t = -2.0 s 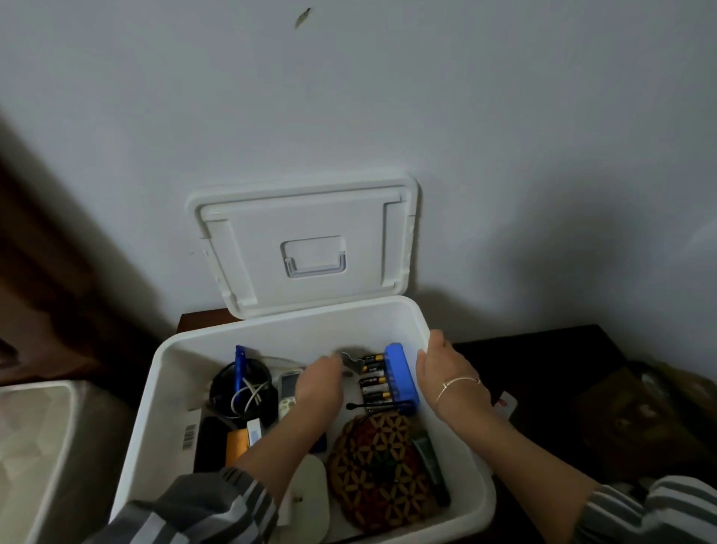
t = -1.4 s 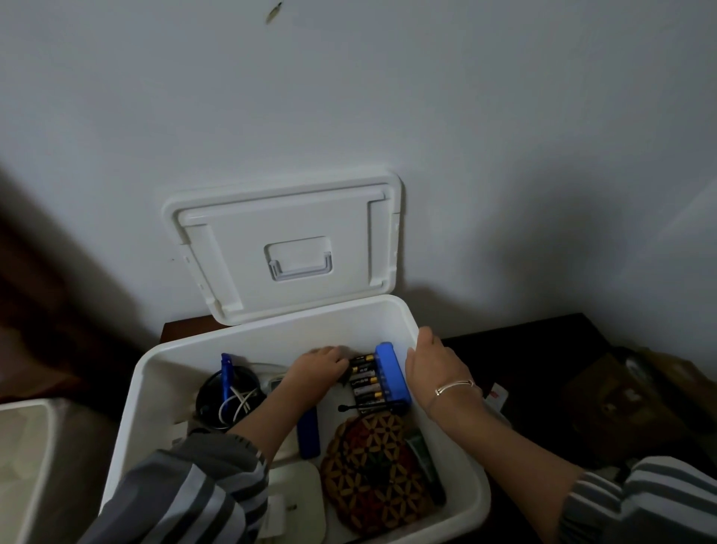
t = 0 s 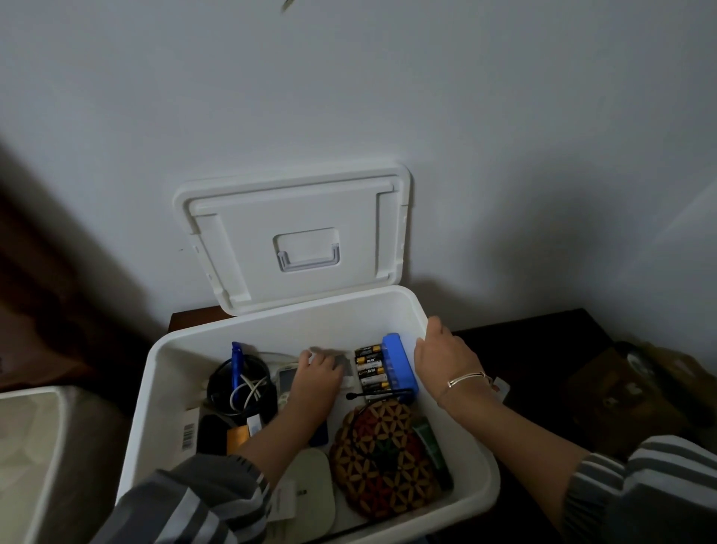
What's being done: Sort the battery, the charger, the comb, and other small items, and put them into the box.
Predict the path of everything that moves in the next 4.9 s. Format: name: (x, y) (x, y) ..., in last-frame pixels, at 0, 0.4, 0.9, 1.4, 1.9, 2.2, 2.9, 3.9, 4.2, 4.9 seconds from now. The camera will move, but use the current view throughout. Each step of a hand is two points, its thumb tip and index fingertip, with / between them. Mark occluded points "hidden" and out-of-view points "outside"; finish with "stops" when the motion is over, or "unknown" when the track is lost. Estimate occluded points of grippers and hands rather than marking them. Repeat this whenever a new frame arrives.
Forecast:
white plug charger: (282, 500) (282, 500) (282, 500) (282, 500) (282, 500) (282, 500) (295, 458) hidden hidden hidden
left hand: (321, 412)/(331, 388) (331, 400)/(342, 378) (328, 413)/(339, 386) (325, 382)/(327, 369) (316, 374)/(323, 365) (287, 488)/(298, 448) (296, 479)/(300, 437) (327, 364)/(333, 353) (330, 371)/(333, 355) (324, 376)/(328, 366)

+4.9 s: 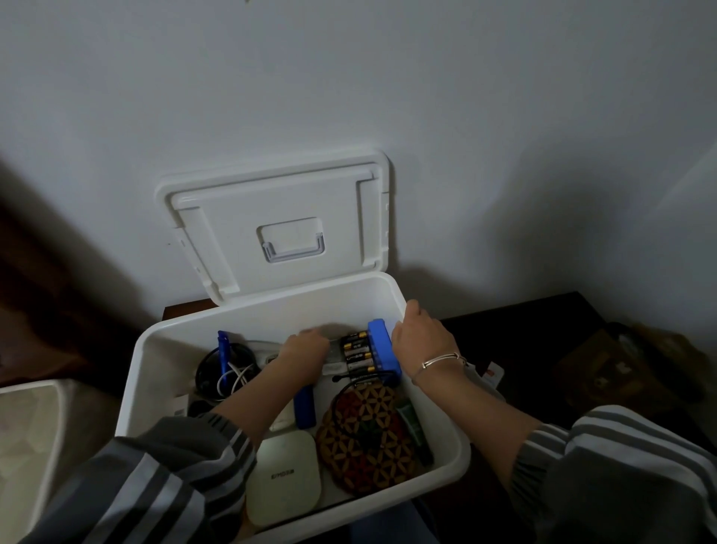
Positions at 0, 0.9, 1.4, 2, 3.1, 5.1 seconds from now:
white plug charger: hidden hidden (327, 382) (327, 382) (274, 382) (228, 393)
dark green tube: (413, 431) (413, 431) (413, 431) (413, 431) (413, 431) (314, 363)
left hand: (311, 363)/(316, 353) (322, 367)/(321, 338) (312, 410)/(317, 383) (316, 397)/(314, 378) (262, 374)/(276, 381) (207, 391)/(227, 384)
right hand: (399, 316)/(407, 312) (397, 316)/(405, 313) (402, 317)/(408, 313) (402, 317)/(408, 315) (401, 320)/(410, 316) (327, 372)/(331, 364)

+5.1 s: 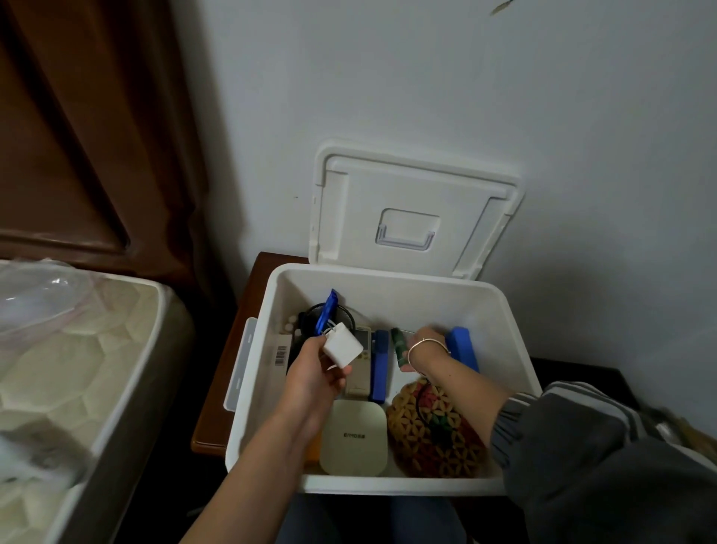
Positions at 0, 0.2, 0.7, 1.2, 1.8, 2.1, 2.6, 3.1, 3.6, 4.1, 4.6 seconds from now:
white plug charger: (343, 345) (345, 345) (345, 345) (386, 387) (424, 363) (431, 360) (458, 343) (401, 355) (337, 373) (337, 377) (335, 380)
small blue-white barcode box: hidden hidden hidden hidden hidden hidden (378, 367) (341, 305) (266, 315) (277, 323) (280, 324)
left hand: (327, 337)/(341, 337) (330, 336)/(343, 336) (330, 338)/(342, 338) (377, 364)/(383, 379) (351, 374)/(341, 388) (335, 381)/(336, 379) (376, 367)/(368, 383) (341, 311)/(333, 332) (261, 330)/(264, 330) (273, 339)/(270, 336) (277, 340)/(270, 337)
right hand: (411, 359)/(410, 353) (380, 343)/(398, 342) (402, 353)/(397, 346) (383, 387)/(382, 364) (430, 360)/(435, 347) (437, 357)/(441, 347) (463, 345)/(471, 335) (408, 352)/(413, 340) (336, 371)/(340, 366) (337, 381)/(335, 368) (336, 382)/(332, 366)

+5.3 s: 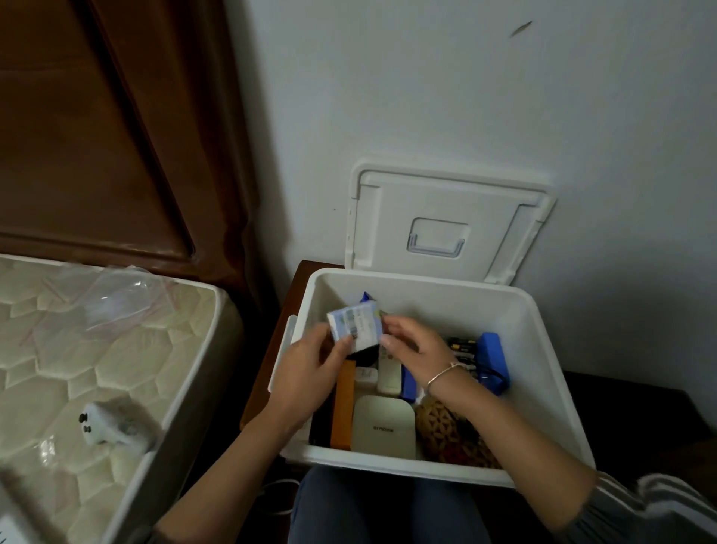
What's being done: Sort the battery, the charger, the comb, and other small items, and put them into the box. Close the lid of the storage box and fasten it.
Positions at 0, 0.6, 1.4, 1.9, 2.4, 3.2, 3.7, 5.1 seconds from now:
small blue-white barcode box: (356, 326) (460, 338) (475, 369) (454, 357) (442, 353) (439, 353) (437, 346) (439, 347)
round patterned woven pouch: (454, 433) (454, 433) (473, 429) (470, 427) (470, 427) (471, 427) (470, 429) (469, 419)
left hand: (348, 334)/(350, 326) (383, 362)/(384, 354) (471, 374)/(457, 358) (479, 426)/(470, 419) (467, 433)/(466, 430) (454, 416)/(452, 417) (448, 416)/(445, 415) (362, 235)/(338, 216)
right hand: (380, 337)/(376, 317) (472, 342)/(471, 322) (481, 366)/(472, 364) (465, 348)/(460, 342) (453, 342)/(448, 341) (443, 369)/(439, 337) (455, 362)/(445, 333) (509, 260)/(537, 253)

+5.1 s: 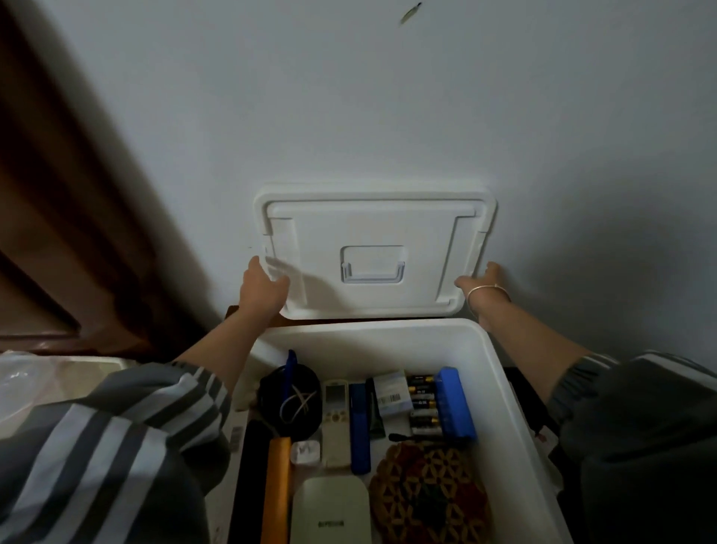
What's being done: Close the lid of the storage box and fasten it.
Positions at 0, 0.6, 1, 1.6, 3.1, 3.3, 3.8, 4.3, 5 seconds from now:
white storage box lid: (373, 255) (374, 252) (373, 177) (365, 419) (363, 445) stops
left hand: (284, 276)/(253, 256) (284, 274)/(271, 257) (208, 214)/(180, 167) (49, 429)/(59, 386) (220, 398)/(201, 356) (238, 386)/(215, 345) (216, 391)/(176, 362) (203, 430)/(186, 442) (197, 435)/(186, 420)
right hand: (457, 279)/(487, 265) (452, 281)/(464, 263) (511, 229)/(547, 185) (647, 419)/(658, 361) (472, 397)/(499, 350) (468, 383)/(495, 341) (470, 391)/(505, 346) (489, 399)/(520, 402) (487, 401)/(509, 414)

